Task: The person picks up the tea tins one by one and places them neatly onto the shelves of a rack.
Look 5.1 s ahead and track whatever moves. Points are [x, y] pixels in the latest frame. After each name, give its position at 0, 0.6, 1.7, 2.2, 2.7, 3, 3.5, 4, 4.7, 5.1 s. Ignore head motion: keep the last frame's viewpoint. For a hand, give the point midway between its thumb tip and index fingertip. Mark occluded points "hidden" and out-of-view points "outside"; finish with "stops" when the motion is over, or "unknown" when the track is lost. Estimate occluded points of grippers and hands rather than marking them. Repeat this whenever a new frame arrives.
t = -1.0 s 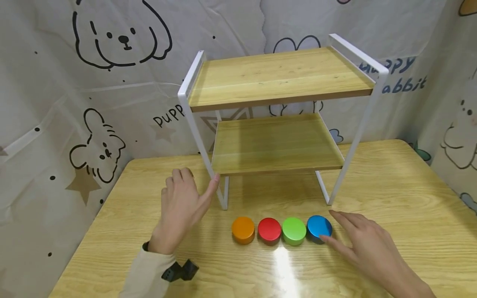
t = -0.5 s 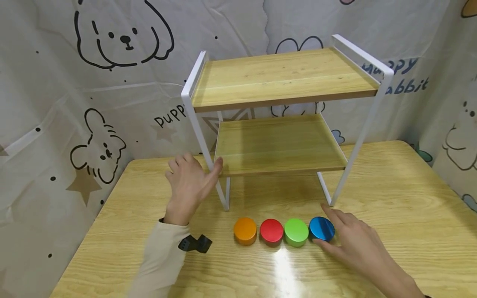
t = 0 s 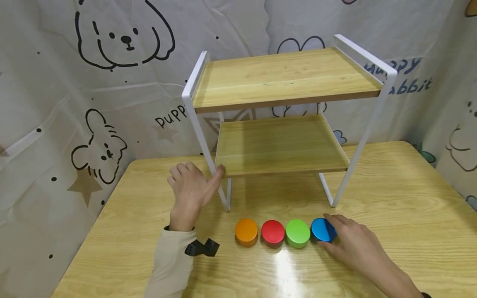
blue tea tin: [323, 231] [325, 230] [302, 198] [287, 185] [257, 165] [246, 159] [236, 156] [233, 156] stops
right hand: [318, 228] [317, 227] [297, 195] [281, 182] [252, 164] [241, 157] [232, 155] [229, 155] [227, 157] [235, 155]

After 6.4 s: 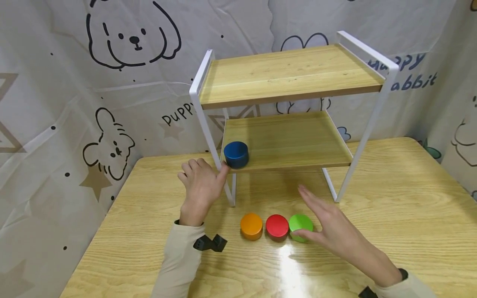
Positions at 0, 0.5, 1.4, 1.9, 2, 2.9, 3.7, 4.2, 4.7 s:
green tea tin: [301, 228] [301, 228] [301, 226] [302, 222] [302, 222] [291, 194] [284, 171] [275, 162] [273, 153]
right hand: [294, 209] [295, 219] [295, 223] [296, 219] [297, 219] [287, 191] [279, 171] [270, 161] [268, 150]

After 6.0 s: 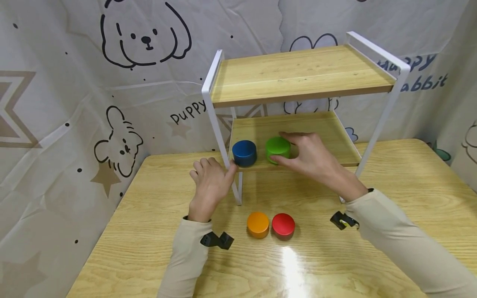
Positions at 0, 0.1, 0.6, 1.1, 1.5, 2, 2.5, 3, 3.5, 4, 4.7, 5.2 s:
right hand: [275, 147] [276, 147] [287, 149] [291, 158] [295, 166] [296, 177] [285, 200] [278, 219] [277, 224] stops

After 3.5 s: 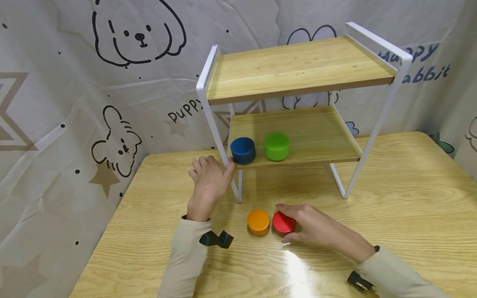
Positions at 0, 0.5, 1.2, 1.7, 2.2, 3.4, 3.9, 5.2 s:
red tea tin: [284, 223] [284, 224] [286, 224] [287, 224] [290, 219] [312, 191] [317, 181] [314, 147]
right hand: [277, 222] [278, 222] [279, 222] [280, 221] [284, 216] [304, 190] [308, 182] [307, 145]

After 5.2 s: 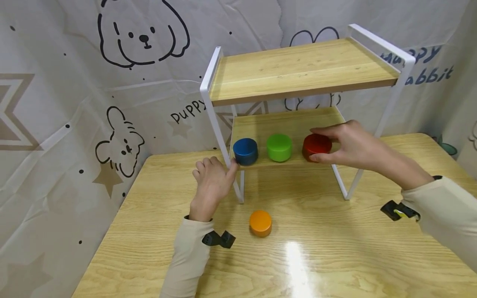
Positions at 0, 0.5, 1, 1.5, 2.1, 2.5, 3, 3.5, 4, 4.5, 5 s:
right hand: [309, 145] [307, 143] [307, 142] [312, 140] [324, 152] [320, 173] [302, 189] [282, 203] [270, 211] [261, 217] [257, 220]

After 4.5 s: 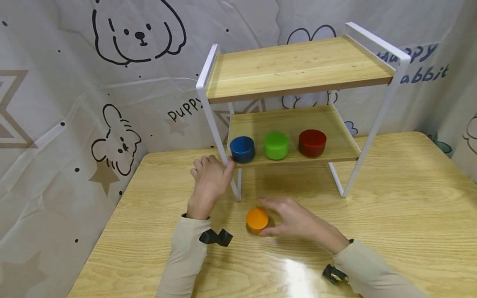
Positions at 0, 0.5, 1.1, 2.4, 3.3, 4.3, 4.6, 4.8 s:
orange tea tin: [257, 220] [257, 220] [257, 221] [260, 221] [269, 212] [296, 200] [308, 194] [316, 188]
right hand: [258, 215] [253, 218] [250, 219] [253, 217] [264, 210] [288, 198] [299, 192] [306, 187]

